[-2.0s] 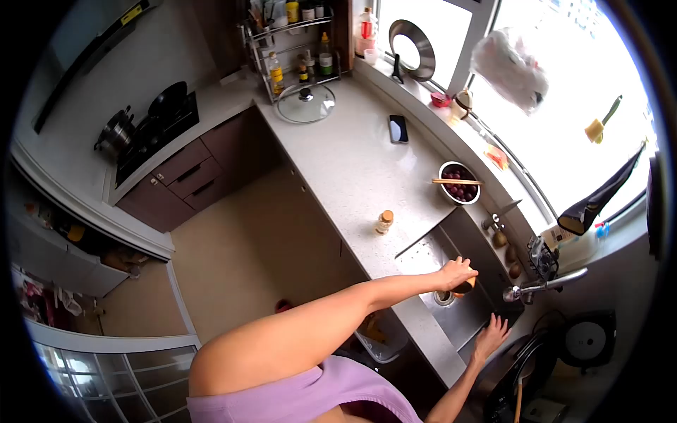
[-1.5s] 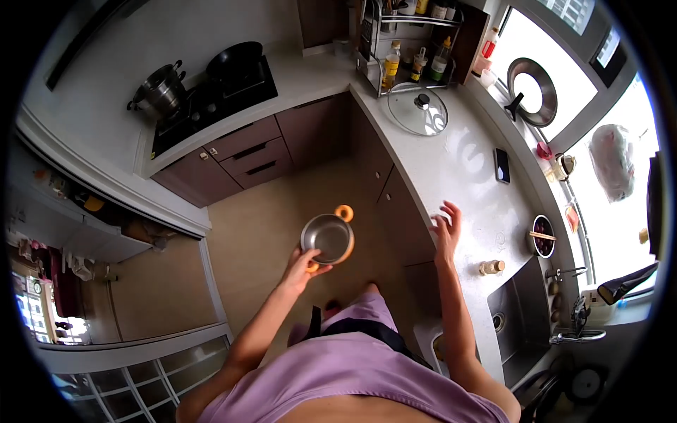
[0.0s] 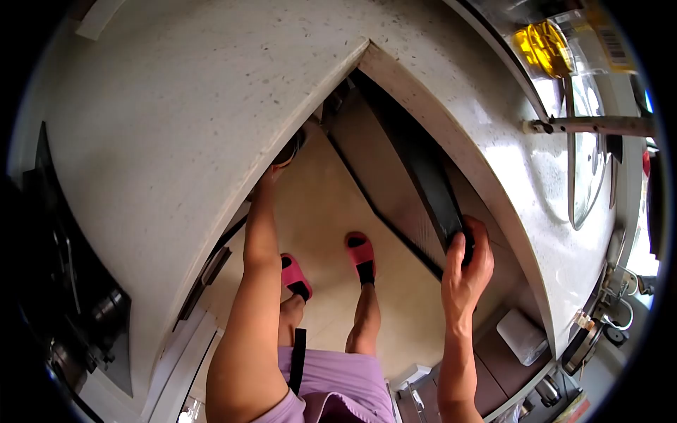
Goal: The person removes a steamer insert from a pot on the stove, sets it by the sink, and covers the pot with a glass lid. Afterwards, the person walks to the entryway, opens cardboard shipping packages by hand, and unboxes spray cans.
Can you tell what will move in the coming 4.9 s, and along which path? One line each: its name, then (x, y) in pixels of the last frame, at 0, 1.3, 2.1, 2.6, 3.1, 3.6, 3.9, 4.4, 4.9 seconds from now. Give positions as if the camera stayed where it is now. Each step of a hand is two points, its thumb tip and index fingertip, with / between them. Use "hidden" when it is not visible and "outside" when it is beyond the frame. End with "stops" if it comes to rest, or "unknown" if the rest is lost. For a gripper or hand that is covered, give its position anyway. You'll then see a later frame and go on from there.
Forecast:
brown cabinet door: (397, 174) (265, 183) stops
left hand: (273, 153)/(266, 152) (240, 367)/(240, 356) (345, 416)/(341, 408) (342, 422)/(336, 418) unknown
right hand: (458, 236)/(464, 224) (410, 382)/(401, 368) (581, 305)/(584, 305) (561, 350)/(560, 340) unknown

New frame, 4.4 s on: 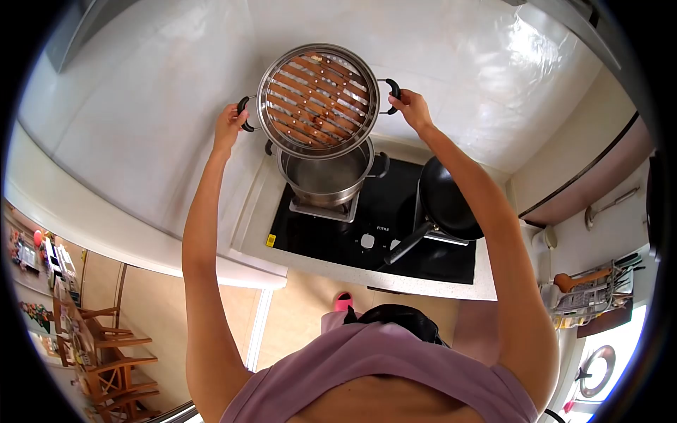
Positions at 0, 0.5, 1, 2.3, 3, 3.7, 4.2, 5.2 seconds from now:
steel steamer insert with wooden slats: (317, 102) (319, 94) (323, 97) (459, 165) hidden outside outside outside
left hand: (247, 110)/(246, 107) (250, 111)/(247, 105) (253, 108)/(249, 103) (345, 79)/(344, 63) unknown
right hand: (389, 98)/(393, 98) (391, 90)/(394, 85) (394, 91)/(399, 91) (530, 207)/(533, 191) unknown

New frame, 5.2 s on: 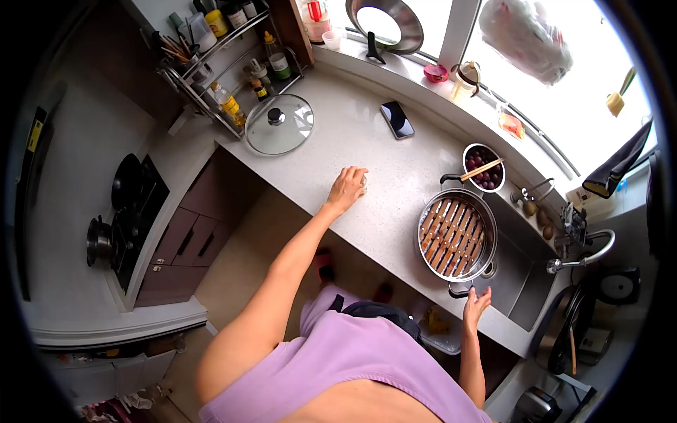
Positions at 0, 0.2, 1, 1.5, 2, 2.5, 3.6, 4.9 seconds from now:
glass pot lid: (278, 124) (278, 124) (276, 123) (140, 183) (80, 245) (93, 243) hidden hidden
left hand: (359, 191)/(366, 171) (357, 193)/(360, 163) (192, 327)/(182, 326) (194, 326)/(195, 326) (170, 351)/(170, 351) (225, 351)/(224, 353) unknown
right hand: (473, 290)/(485, 286) (427, 218)/(434, 204) (268, 118)/(274, 103) (131, 175)/(131, 164) (73, 243)/(72, 237) (86, 243)/(84, 240) unknown

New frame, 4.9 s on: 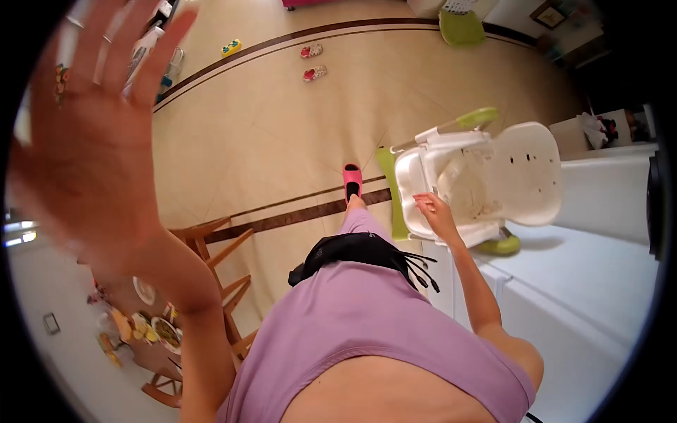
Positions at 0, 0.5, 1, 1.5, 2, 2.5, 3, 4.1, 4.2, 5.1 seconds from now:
child's white and pink clog: (314, 74) (314, 74) (314, 74) (313, 53) (308, 40) (300, 35) outside (525, 14) (531, 15) (551, 38)
child's white and pink clog: (310, 51) (310, 51) (310, 51) (310, 51) (310, 51) (304, 44) outside (531, 21) (537, 23) (555, 43)
right hand: (420, 203)/(417, 199) (370, 76)/(371, 75) (349, 77)/(348, 80) (330, 77)/(328, 80) (331, 73)/(329, 77) (329, 92)/(326, 95) (407, 78)/(402, 80) (584, 78)/(582, 80) (585, 75)/(584, 77) (599, 90)/(597, 91)

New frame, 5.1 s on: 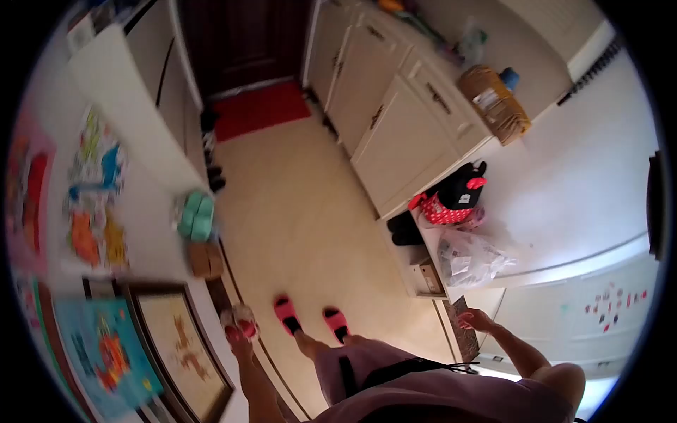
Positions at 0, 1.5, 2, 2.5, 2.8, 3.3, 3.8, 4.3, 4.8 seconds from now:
child's white and pink clog: (231, 324) hidden hidden hidden hidden hidden (365, 66) hidden hidden
child's white and pink clog: (246, 321) hidden hidden hidden hidden hidden (373, 40) hidden hidden
white drawer with metal handle: (376, 35) (376, 21) (374, 20) (366, 20) (367, 20) (366, 26) (383, 30) stops
small pink box cutter: hidden hidden hidden hidden hidden outside (499, 76) (536, 139) (533, 131)
left hand: (248, 337)/(237, 324) (375, 34)/(370, 42) (367, 34)/(365, 38) (359, 33)/(356, 39) (359, 32)/(358, 34) (363, 36)/(364, 38) (404, 47)/(405, 47) (489, 108)/(525, 101) (486, 109)/(524, 105)
right hand: (460, 316)/(456, 316) (391, 35)/(399, 25) (387, 30)/(393, 26) (365, 10)/(364, 6) (359, 15)/(360, 14) outside (500, 72)/(504, 78) (539, 135)/(535, 139) (536, 126)/(532, 131)

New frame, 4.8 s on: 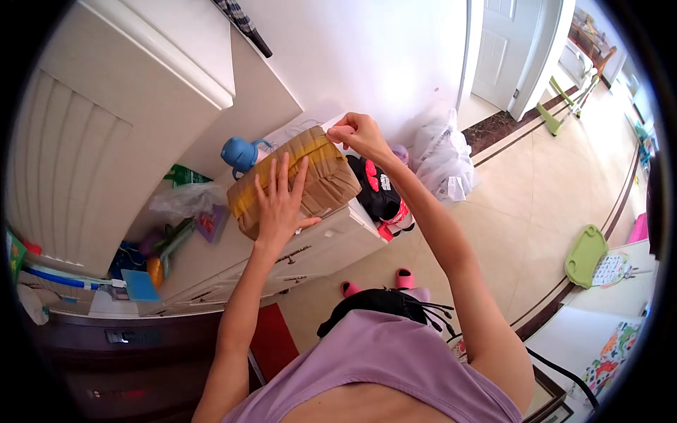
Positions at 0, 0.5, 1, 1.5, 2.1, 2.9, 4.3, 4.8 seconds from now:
small pink box cutter: (340, 133) (347, 154) (289, 153) (233, 196) (327, 140) (268, 166) (299, 141) (293, 141)
cardboard box with yellow tape: (293, 184) (292, 185) (289, 189) (291, 188) (290, 188) (290, 191) (285, 219) (287, 219)
left hand: (317, 222)/(305, 159) (317, 220)/(303, 159) (319, 218)/(289, 184) (317, 218)/(293, 195) (318, 217)/(292, 188) (316, 222)/(299, 200) (260, 209)/(254, 179) (260, 201)/(254, 173)
right hand: (331, 129)/(336, 132) (344, 153)/(348, 155) (285, 158)/(287, 150) (236, 202)/(233, 194) (332, 142)/(328, 137) (271, 174)/(267, 160) (298, 142)/(289, 137) (286, 142)/(290, 143)

